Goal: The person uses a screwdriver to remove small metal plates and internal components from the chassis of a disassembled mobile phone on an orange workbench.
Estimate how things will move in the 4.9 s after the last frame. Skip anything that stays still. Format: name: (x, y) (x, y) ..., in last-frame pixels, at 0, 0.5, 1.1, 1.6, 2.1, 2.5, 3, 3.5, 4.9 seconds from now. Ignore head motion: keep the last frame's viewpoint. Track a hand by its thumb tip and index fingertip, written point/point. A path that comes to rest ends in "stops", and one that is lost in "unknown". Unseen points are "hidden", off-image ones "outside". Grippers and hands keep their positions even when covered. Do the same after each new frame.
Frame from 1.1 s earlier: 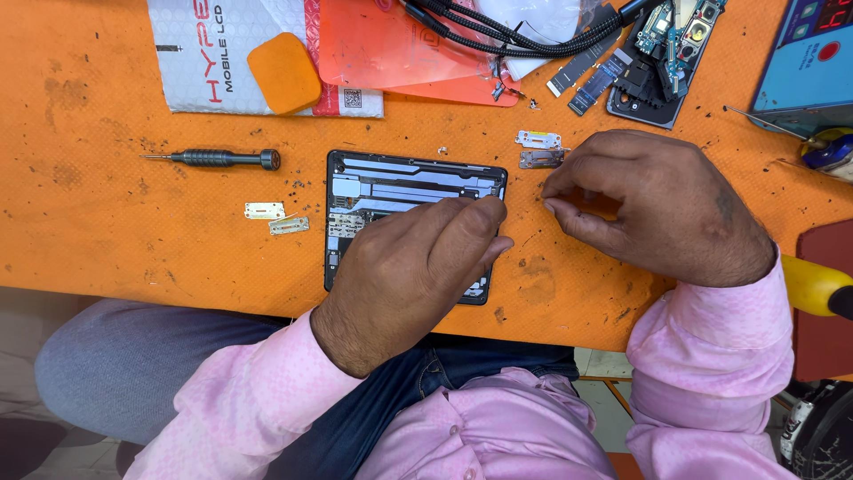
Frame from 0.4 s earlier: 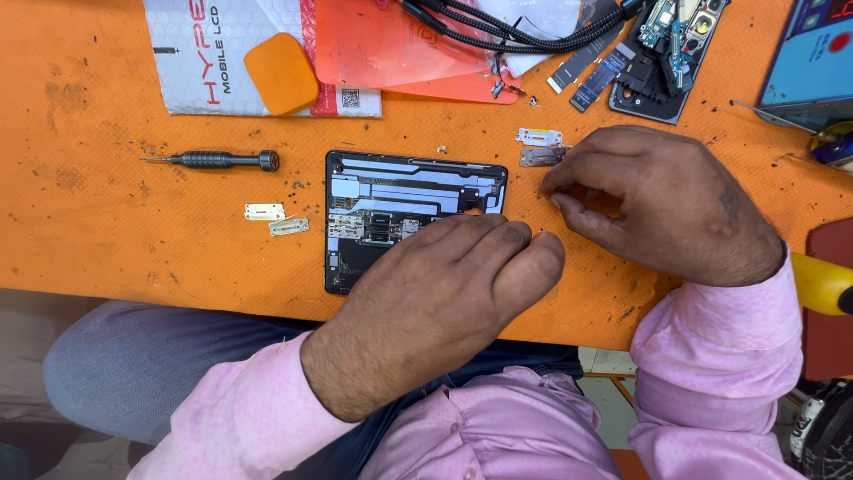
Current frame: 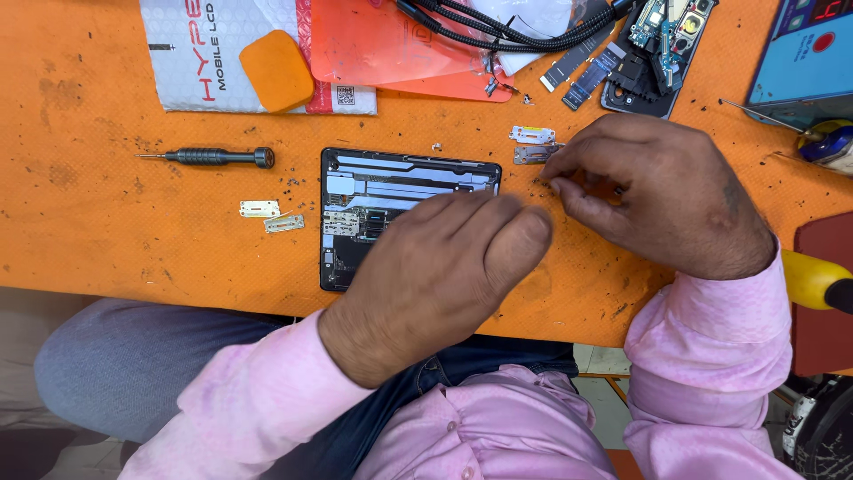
left hand: (518, 250)/(526, 231) (506, 252)/(506, 238) (499, 258)/(520, 232) (506, 261)/(535, 224) (487, 270)/(518, 228) (515, 245)/(493, 200) (492, 250)/(473, 208) (465, 251)/(445, 211) (472, 299)/(504, 247)
right hand: (559, 194)/(551, 164) (553, 189)/(545, 162) (547, 202)/(538, 178) (541, 225)/(531, 195) (539, 233)/(524, 197) (517, 249)/(513, 210) (559, 205)/(553, 183) (539, 232)/(534, 206) (517, 222)/(510, 180)

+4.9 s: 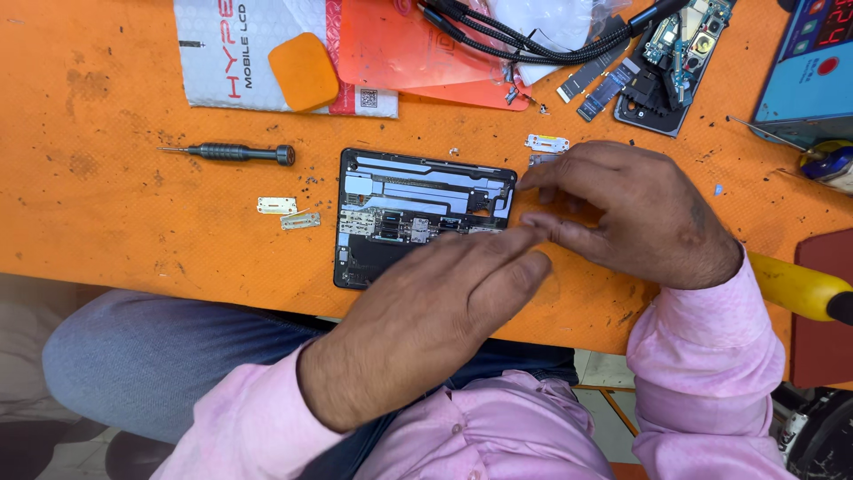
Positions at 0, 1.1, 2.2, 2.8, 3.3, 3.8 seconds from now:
left hand: (491, 299)/(525, 249) (490, 277)/(510, 238) (501, 263)/(479, 225) (485, 257)/(469, 219) (515, 282)/(517, 260) (496, 292)/(519, 252)
right hand: (532, 226)/(527, 185) (548, 204)/(548, 167) (521, 256)/(514, 219) (571, 217)/(572, 192) (573, 215)/(571, 189) (578, 216)/(569, 187)

